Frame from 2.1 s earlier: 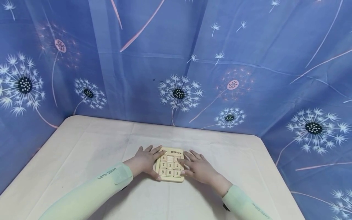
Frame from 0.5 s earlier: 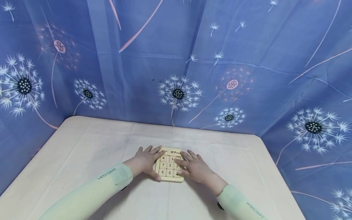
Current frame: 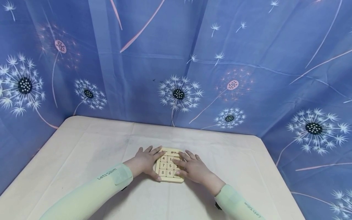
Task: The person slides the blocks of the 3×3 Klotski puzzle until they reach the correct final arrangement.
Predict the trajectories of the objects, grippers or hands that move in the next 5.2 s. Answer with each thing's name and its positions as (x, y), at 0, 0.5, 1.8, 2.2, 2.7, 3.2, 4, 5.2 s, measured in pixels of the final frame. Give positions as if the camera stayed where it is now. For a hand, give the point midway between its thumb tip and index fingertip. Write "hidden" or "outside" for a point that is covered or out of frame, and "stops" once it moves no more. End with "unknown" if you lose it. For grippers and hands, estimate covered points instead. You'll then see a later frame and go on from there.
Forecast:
number 2 tile: (176, 167) (176, 167) (177, 167) (177, 166) (177, 164) (177, 162) stops
right hand: (176, 166) (176, 166) (183, 175) (181, 174) (181, 172) unknown

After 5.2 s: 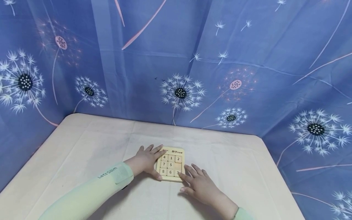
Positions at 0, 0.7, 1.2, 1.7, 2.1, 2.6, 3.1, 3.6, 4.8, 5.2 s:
number 3 tile: (178, 173) (178, 167) stops
number 6 tile: (171, 172) (171, 172) (171, 172) (171, 172) (171, 172) (171, 172) (171, 173) (174, 173) hidden (178, 173)
right hand: (181, 182) (181, 176) (181, 174) (182, 173) (182, 173) (178, 176) (174, 181) (178, 180) unknown

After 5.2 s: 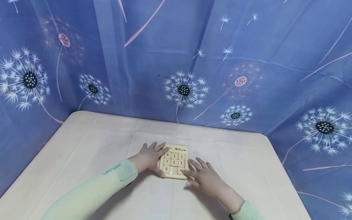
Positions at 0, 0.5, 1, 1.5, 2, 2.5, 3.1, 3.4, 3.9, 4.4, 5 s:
number 8 tile: (166, 169) (166, 169) (166, 169) (167, 169) (169, 169) (172, 170) stops
right hand: (186, 178) (184, 175) (174, 176) (172, 178) (174, 178) (177, 178) (180, 178) (180, 179) (174, 171) unknown

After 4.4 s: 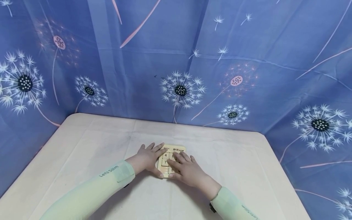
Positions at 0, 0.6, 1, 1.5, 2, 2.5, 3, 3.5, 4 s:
number 7 tile: (165, 162) (165, 163) (165, 165) (165, 167) stops

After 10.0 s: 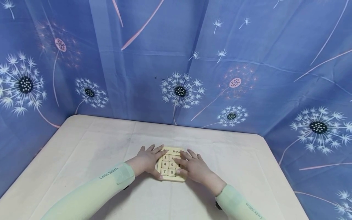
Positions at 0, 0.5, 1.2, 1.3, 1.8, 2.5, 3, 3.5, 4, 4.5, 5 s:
number 3 tile: (178, 166) (178, 166) (179, 165) (179, 165) (179, 164) (179, 159) stops
right hand: (177, 165) (182, 169) (183, 174) (183, 173) (182, 172) (182, 167) (182, 166) (183, 178) stops

